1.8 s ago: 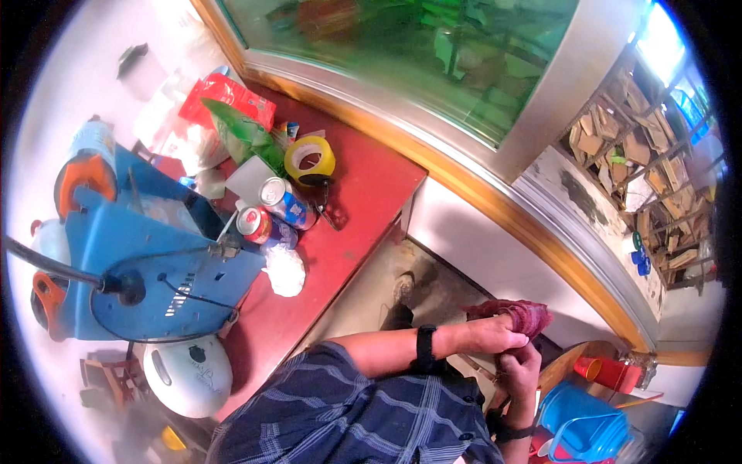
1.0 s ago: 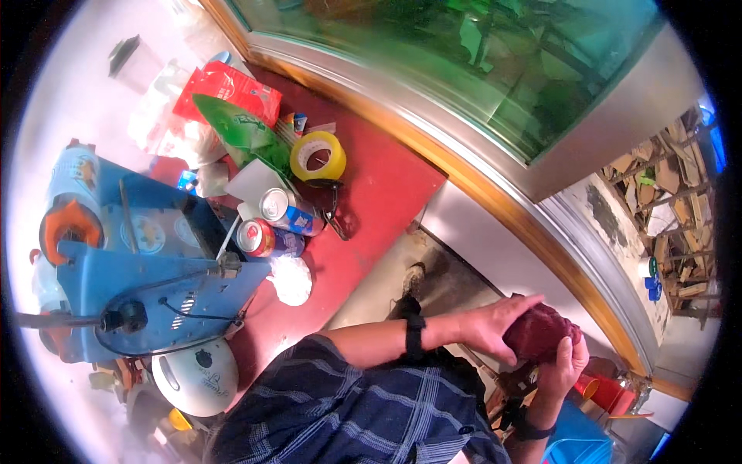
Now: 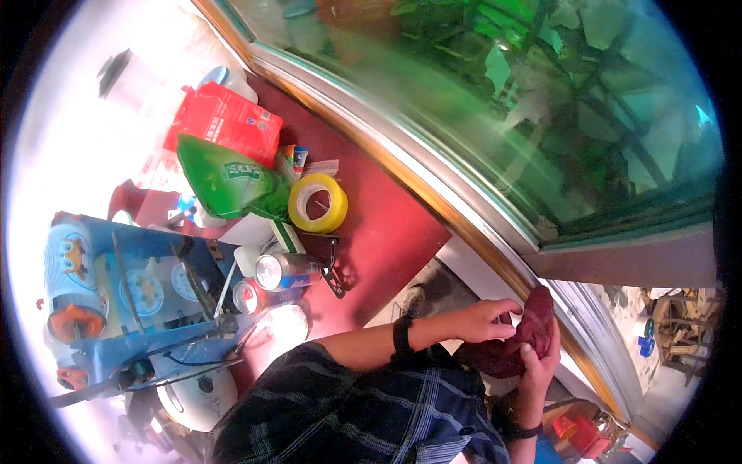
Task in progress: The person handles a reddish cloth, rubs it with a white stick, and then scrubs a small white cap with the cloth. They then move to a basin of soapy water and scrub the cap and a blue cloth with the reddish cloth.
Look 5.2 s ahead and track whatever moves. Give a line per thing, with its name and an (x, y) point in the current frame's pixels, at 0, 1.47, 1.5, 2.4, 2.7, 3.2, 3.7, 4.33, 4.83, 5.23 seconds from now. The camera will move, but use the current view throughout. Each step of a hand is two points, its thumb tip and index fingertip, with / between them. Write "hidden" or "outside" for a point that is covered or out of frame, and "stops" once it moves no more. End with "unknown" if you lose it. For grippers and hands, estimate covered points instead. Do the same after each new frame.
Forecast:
reddish cloth: (521, 338) outside outside outside outside outside outside outside outside outside
white marker with red end: hidden outside outside (506, 445) (507, 442) outside outside outside outside outside
left hand: (512, 333)/(519, 314) outside outside (502, 432)/(508, 428) (503, 421)/(506, 414) (469, 458)/(471, 458) (456, 463)/(462, 463) (456, 463)/(463, 463) outside outside
right hand: (526, 346)/(550, 312) outside/(516, 453) outside/(514, 454) outside outside outside outside outside stops

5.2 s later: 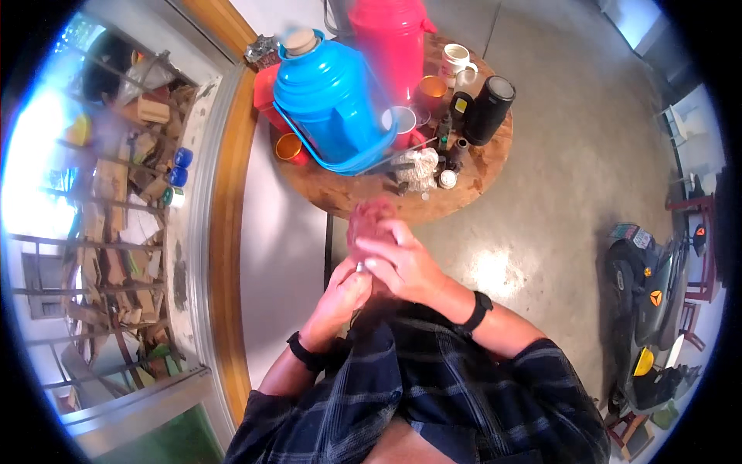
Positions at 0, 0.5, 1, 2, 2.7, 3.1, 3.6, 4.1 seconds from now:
reddish cloth: (372, 230) (405, 210) (394, 247) (393, 261) (408, 265) (380, 270) (391, 267) (416, 252)
white marker with red end: (361, 264) (368, 239) (380, 262) (372, 232) (345, 245) (329, 254) (352, 260) (393, 257)
left hand: (365, 256)/(357, 249) (338, 300)/(360, 297) (368, 310)/(374, 295) (382, 280)/(374, 253) (371, 234)/(364, 224) (302, 214)/(308, 225) (309, 247)/(317, 256) (361, 275)/(360, 274)
right hand: (372, 265)/(366, 241) (425, 183)/(407, 166) (392, 216)/(386, 216) (381, 253)/(370, 228) (367, 264)/(371, 251) (369, 276)/(372, 263) (408, 220)/(388, 215) (454, 200)/(416, 201)

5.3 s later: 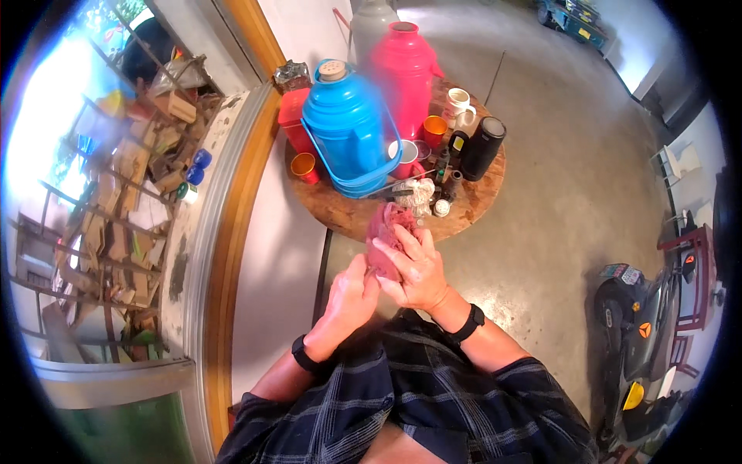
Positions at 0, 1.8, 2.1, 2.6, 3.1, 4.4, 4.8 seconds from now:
reddish cloth: (390, 239) (336, 226) (310, 211) (292, 234) (320, 230) (398, 260) (460, 276)
white marker with red end: hidden (308, 211) (275, 225) (200, 209) (189, 235) hidden hidden
left hand: (374, 271)/(372, 266) (326, 241)/(317, 240) (306, 236)/(298, 234) (200, 231)/(199, 231) (187, 249)/(186, 249) (332, 229)/(336, 216) (381, 211)/(380, 194)
right hand: (384, 273)/(380, 242) (331, 233)/(334, 205) (312, 212)/(304, 186) (293, 221)/(288, 201) (321, 218)/(316, 210) (397, 272)/(397, 249) (460, 284)/(461, 266)

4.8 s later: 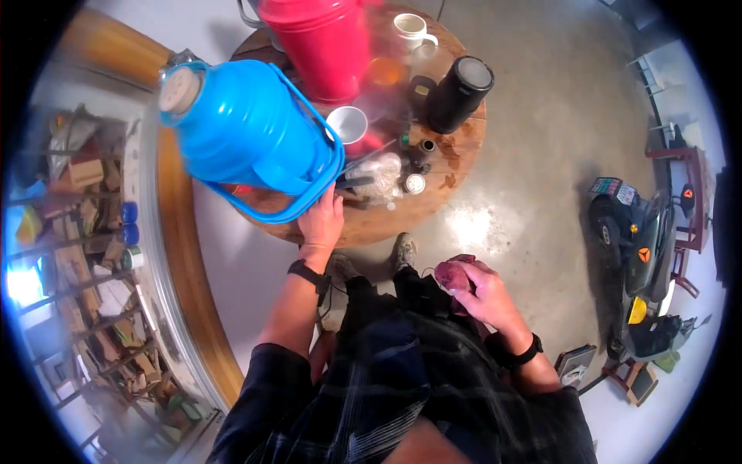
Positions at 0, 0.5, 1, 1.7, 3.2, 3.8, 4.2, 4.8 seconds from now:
reddish cloth: (453, 280) (453, 264) (403, 253) (271, 332) (293, 323) (327, 323) (345, 348) (342, 331)
black pen: (355, 182) (342, 188) (379, 263) (265, 345) hidden (272, 310) (267, 329) (261, 354)
left hand: (339, 199)/(333, 179) (339, 201)/(329, 193) (377, 280)/(368, 274) (280, 352)/(278, 342) (274, 337)/(266, 335) (307, 339)/(294, 327) (283, 341)/(281, 332) (217, 324)/(227, 326)
right hand: (455, 290)/(453, 265) (456, 277)/(450, 253) (400, 255)/(390, 216) (268, 324)/(246, 302) (250, 295)/(247, 288) (280, 300)/(276, 290) (300, 352)/(294, 345) (322, 339)/(310, 323)

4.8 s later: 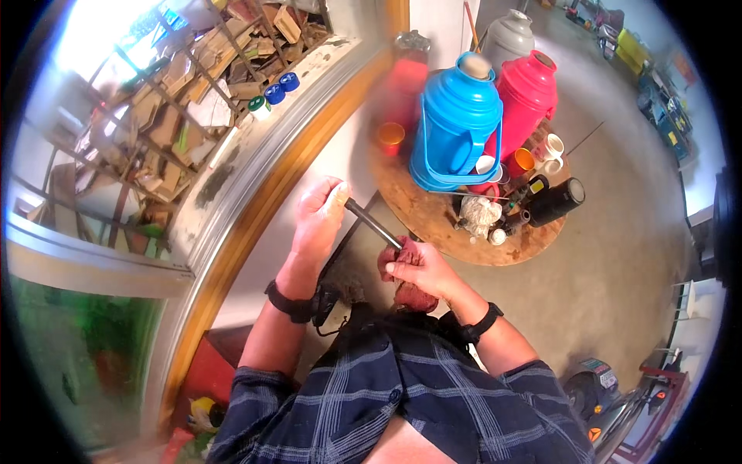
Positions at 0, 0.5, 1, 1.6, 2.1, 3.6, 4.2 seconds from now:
reddish cloth: (408, 276) (424, 257) (430, 238) (408, 234) (372, 234) (399, 234) (495, 282)
black pen: (373, 225) (404, 229) (379, 221) (382, 238) (345, 212) (231, 142) (230, 148)
left hand: (346, 185)/(348, 195) (370, 229)/(371, 229) (376, 252)/(374, 239) (378, 264)/(368, 250) (335, 232)/(331, 229) (226, 155)/(225, 154) (484, 217)/(487, 207)
right hand: (390, 270)/(387, 255) (442, 218)/(424, 218) (433, 220)/(429, 201) (397, 214)/(398, 189) (370, 190)/(371, 174) (393, 232)/(399, 218) (490, 286)/(493, 272)

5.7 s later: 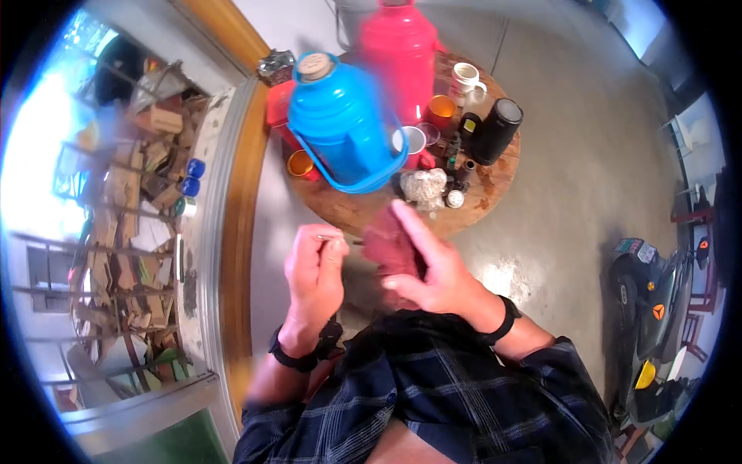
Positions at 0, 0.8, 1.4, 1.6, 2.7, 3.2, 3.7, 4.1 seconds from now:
reddish cloth: (392, 249) (315, 278) (320, 292) (361, 282) (405, 250) (427, 259) (421, 253) (395, 258)
thin metal strip: (354, 242) (212, 304) (285, 307) (316, 296) (403, 238) (400, 243) (394, 268) (346, 283)
left hand: (339, 242)/(337, 241) (166, 292)/(172, 301) (248, 279)/(252, 288) (259, 266)/(263, 277) (393, 286)/(382, 289) (388, 297)/(380, 301) (401, 297)/(386, 297) (349, 312)/(342, 309)
right hand: (391, 282)/(396, 216) (306, 288)/(308, 275) (313, 306)/(307, 282) (355, 294)/(354, 277) (397, 230)/(401, 204) (398, 248)/(397, 227) (412, 228)/(411, 218) (399, 215)/(396, 205)

